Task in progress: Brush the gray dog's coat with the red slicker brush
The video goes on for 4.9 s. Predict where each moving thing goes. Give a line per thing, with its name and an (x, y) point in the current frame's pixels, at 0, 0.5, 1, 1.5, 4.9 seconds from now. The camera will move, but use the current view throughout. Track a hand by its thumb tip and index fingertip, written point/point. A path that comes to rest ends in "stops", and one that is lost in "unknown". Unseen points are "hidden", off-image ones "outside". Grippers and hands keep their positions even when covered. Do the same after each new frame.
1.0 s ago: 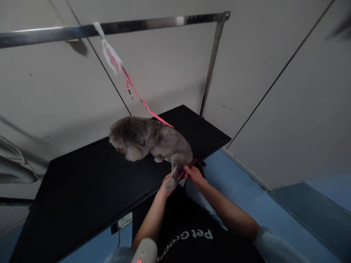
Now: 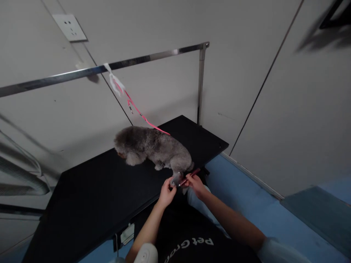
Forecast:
red slicker brush: (185, 181) (174, 187) (189, 164) (198, 151) (156, 207)
gray dog: (156, 148) (158, 147) (160, 146) (159, 147) (149, 157)
left hand: (176, 185)/(175, 178) (162, 177)/(164, 178) (155, 180)/(157, 179) (171, 157)/(174, 161) (148, 190)/(148, 194)
right hand: (192, 170)/(192, 173) (186, 175)/(185, 177) (190, 164)/(189, 165) (200, 148)/(201, 154) (160, 225)/(158, 224)

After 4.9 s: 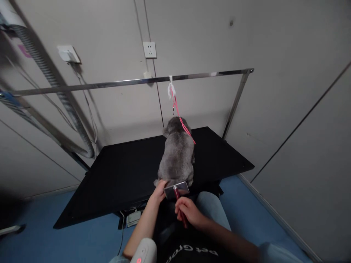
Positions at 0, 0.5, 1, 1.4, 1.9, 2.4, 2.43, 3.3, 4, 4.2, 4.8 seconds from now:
red slicker brush: (177, 194) (177, 192) (181, 180) (185, 170) (191, 169) (193, 171) (198, 169) (177, 184) (180, 190) (181, 175) (191, 183)
left hand: (171, 180)/(170, 183) (162, 180)/(165, 173) (175, 171)/(176, 170) (169, 156)/(169, 162) (166, 154)/(166, 161) (174, 148)/(170, 155) (175, 148)/(171, 155) (177, 152)/(173, 160) (173, 157)/(168, 165) (171, 158)/(168, 165) (167, 160)/(169, 166)

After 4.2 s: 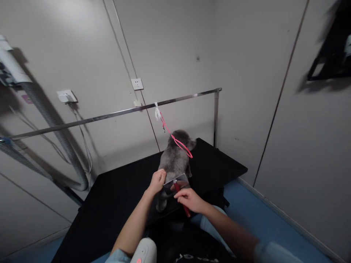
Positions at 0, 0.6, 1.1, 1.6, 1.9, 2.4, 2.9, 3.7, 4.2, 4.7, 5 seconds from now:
red slicker brush: (177, 188) (186, 194) (178, 184) (176, 189) (181, 187) (193, 172) (185, 182) (194, 180) (189, 183) (181, 189) (179, 185)
left hand: (166, 173)/(164, 181) (162, 176)/(165, 182) (160, 179)/(164, 181) (161, 179)/(166, 178) (162, 179)/(166, 179) (165, 180)/(167, 187) (165, 178)/(168, 184) (165, 180)/(168, 185) (166, 181)/(169, 186) (165, 175)/(166, 181) (163, 174)/(165, 181)
right hand: (179, 206)/(175, 206) (186, 216)/(182, 201) (183, 174)/(185, 173) (183, 174)/(185, 173) (190, 172)/(191, 171) (192, 171)/(193, 171) (191, 175)/(193, 174) (194, 177)/(196, 176) (192, 179)/(194, 177) (188, 176)/(190, 174) (185, 174)/(187, 171)

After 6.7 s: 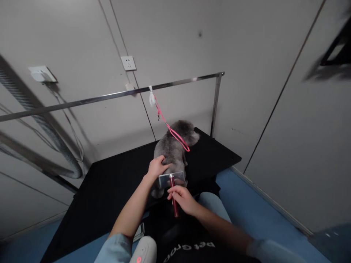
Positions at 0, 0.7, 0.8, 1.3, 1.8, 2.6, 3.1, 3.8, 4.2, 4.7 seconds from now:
red slicker brush: (173, 185) (172, 199) (172, 196) (169, 196) (163, 206) (170, 191) (165, 204) (169, 206) (169, 195) (170, 199)
left hand: (170, 165)/(164, 165) (167, 166)/(159, 167) (167, 166)/(159, 167) (166, 165)/(158, 166) stops
right hand: (171, 205)/(168, 203) (172, 205)/(169, 201) (173, 205)/(170, 201) (168, 209)/(163, 206) (164, 210)/(164, 198) (165, 203)/(166, 203) (163, 209)/(164, 210) (166, 208)/(167, 209) (166, 204)/(167, 205) (166, 204)/(167, 204)

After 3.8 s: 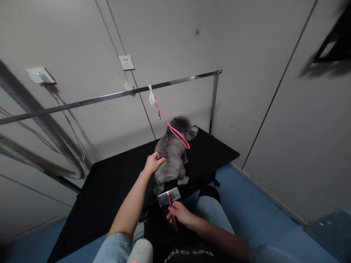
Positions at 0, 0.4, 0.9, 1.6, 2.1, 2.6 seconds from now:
red slicker brush: (170, 199) (170, 189) (171, 193) (170, 193) (172, 196) (170, 189)
left hand: (164, 158)/(157, 160) (165, 158)/(157, 160) (165, 159)/(158, 161) (165, 159)/(157, 161) (167, 163)/(158, 164) (168, 165)/(160, 167)

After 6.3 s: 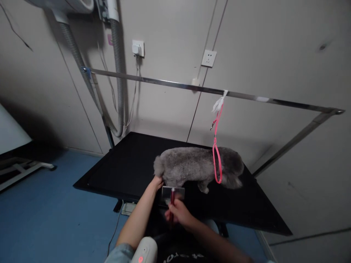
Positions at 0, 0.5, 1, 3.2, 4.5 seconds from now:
red slicker brush: (173, 197) (171, 187) (171, 196) (169, 212) (177, 210)
gray dog: (196, 166) (194, 163) (190, 161) hidden (192, 165)
left hand: (169, 170)/(170, 172) (165, 165)/(168, 164) (164, 172)/(165, 170) unknown
right hand: (168, 205)/(169, 207) (167, 195)/(167, 197) (169, 193)/(169, 199) (168, 223)/(167, 228) (168, 218)/(170, 222)

